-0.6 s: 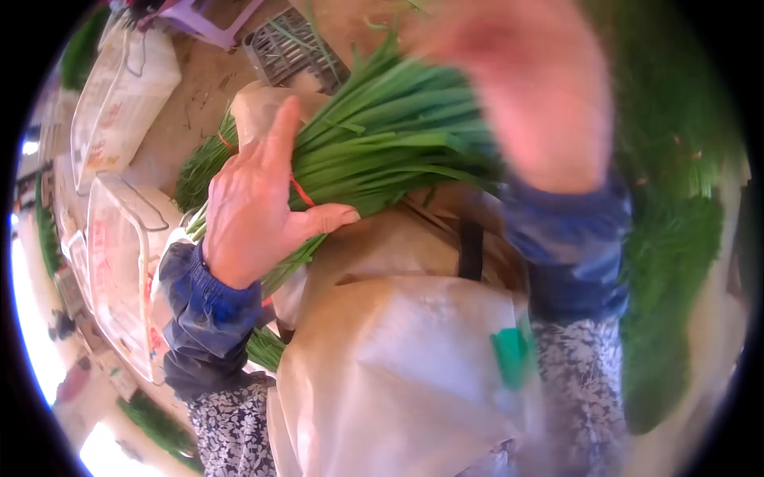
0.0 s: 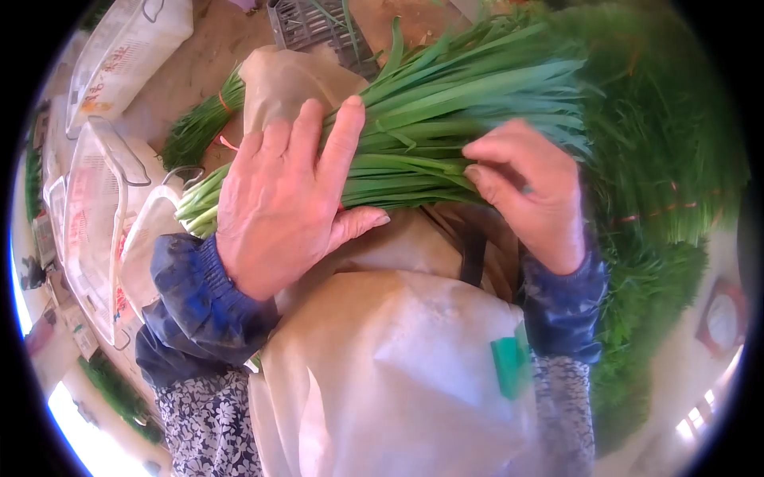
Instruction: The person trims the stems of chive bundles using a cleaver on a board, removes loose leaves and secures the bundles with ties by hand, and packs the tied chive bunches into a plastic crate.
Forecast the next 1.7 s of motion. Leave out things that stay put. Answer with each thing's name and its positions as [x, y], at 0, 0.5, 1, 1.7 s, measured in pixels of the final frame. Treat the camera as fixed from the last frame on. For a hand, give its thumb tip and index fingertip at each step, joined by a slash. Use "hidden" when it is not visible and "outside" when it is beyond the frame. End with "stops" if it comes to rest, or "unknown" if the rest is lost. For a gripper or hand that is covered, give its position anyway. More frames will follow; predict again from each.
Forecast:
chive bundle with orange tie: [400, 141] [394, 129] [371, 110] [386, 145]
left hand: [364, 217]/[350, 102] [376, 207]/[357, 82] [332, 214]/[291, 89] [323, 230]/[302, 106]
right hand: [475, 168]/[478, 148] [481, 159]/[473, 133] [430, 105]/[413, 76] outside

